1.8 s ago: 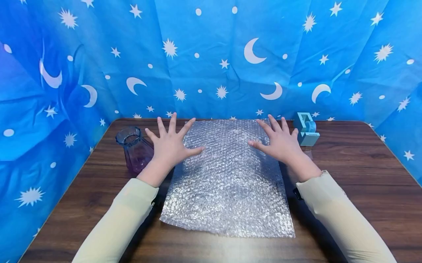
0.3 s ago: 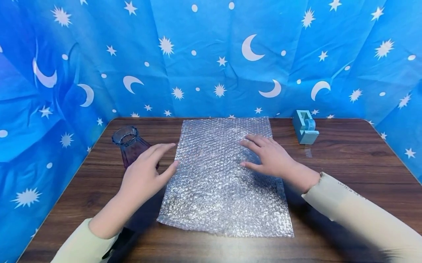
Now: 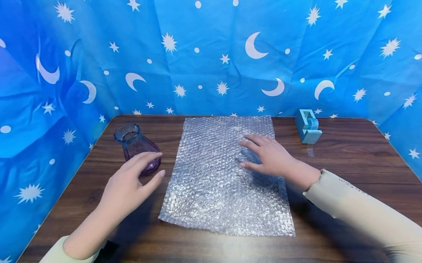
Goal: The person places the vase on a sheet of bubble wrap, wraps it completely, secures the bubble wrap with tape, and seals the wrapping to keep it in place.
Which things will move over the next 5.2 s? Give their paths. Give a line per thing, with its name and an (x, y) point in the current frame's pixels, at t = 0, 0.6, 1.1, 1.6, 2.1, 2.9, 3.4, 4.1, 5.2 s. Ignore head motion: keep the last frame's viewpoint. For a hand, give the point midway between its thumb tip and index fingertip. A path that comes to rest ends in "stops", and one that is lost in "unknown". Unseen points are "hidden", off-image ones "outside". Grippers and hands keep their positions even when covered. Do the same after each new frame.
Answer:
purple and blue glass vase: (138, 150) (138, 150) (138, 150) (138, 150) (139, 149) (139, 149) (139, 150) (140, 147) (146, 143)
left hand: (156, 162) (131, 158) (112, 135) (117, 132) (131, 142) (133, 148) (133, 148) (135, 145) (141, 142)

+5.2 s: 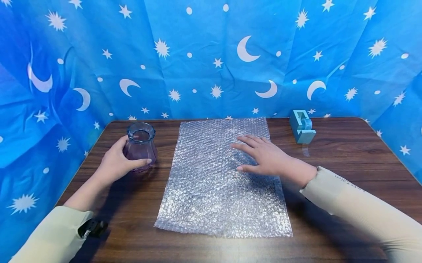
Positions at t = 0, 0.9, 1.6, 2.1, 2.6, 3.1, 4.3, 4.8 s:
purple and blue glass vase: (140, 148) (167, 144) (195, 149) (206, 151) (210, 149) (215, 149) (221, 184) (220, 199)
left hand: (137, 147) (157, 146) (180, 150) (190, 150) (197, 148) (203, 148) (209, 183) (208, 198)
right hand: (225, 156) (215, 146) (199, 143) (201, 147) (204, 150) (211, 149) (218, 181) (218, 194)

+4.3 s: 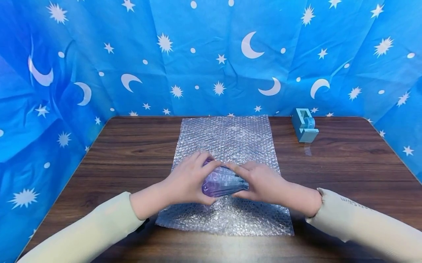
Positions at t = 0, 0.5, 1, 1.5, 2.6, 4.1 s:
purple and blue glass vase: (223, 182) (222, 197) (221, 205) (222, 206) (224, 199) (222, 196)
left hand: (211, 180) (210, 195) (210, 203) (210, 203) (211, 197) (213, 192)
right hand: (220, 178) (221, 192) (218, 200) (218, 202) (224, 221) (219, 189)

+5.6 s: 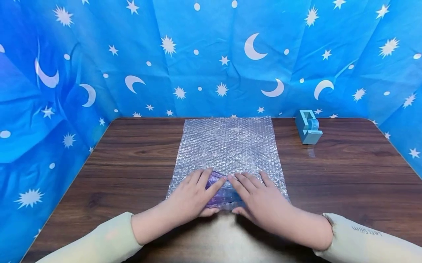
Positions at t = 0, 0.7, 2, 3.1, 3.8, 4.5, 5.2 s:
purple and blue glass vase: (223, 191) (224, 182) (222, 180) (221, 178) stops
sheet of bubble wrap: (228, 167) (228, 164) (227, 161) (225, 160) (222, 161) stops
left hand: (214, 191) (212, 179) (215, 175) (214, 173) (212, 185) (214, 177) (212, 169)
right hand: (222, 191) (224, 200) (218, 181) (215, 174) (214, 175) (216, 171) (215, 185)

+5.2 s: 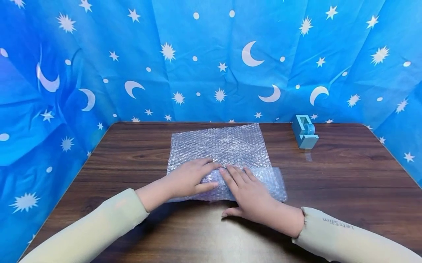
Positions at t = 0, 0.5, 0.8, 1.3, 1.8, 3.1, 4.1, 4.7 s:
purple and blue glass vase: (217, 183) (215, 181) (214, 180) (216, 176) (216, 177) (214, 167) (214, 161) (212, 157)
sheet of bubble wrap: (221, 166) (221, 165) (220, 164) (220, 161) (219, 162) (220, 158) (220, 155) (219, 153)
left hand: (211, 173) (208, 165) (208, 161) (211, 156) (207, 175) (202, 164) (203, 157) (202, 152)
right hand: (213, 189) (207, 182) (207, 177) (210, 172) (210, 173) (209, 165) (208, 162) (209, 158)

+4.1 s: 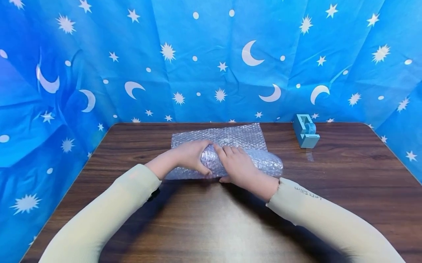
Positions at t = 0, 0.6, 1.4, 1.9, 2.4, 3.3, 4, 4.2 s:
purple and blue glass vase: (215, 161) (213, 157) (214, 155) (214, 157) (213, 156) (214, 153) (216, 160) (221, 159)
left hand: (203, 157) (203, 152) (204, 148) (207, 135) (199, 155) (202, 154) (205, 160) (209, 158)
right hand: (209, 162) (209, 158) (209, 155) (210, 158) (208, 154) (209, 150) (212, 157) (216, 156)

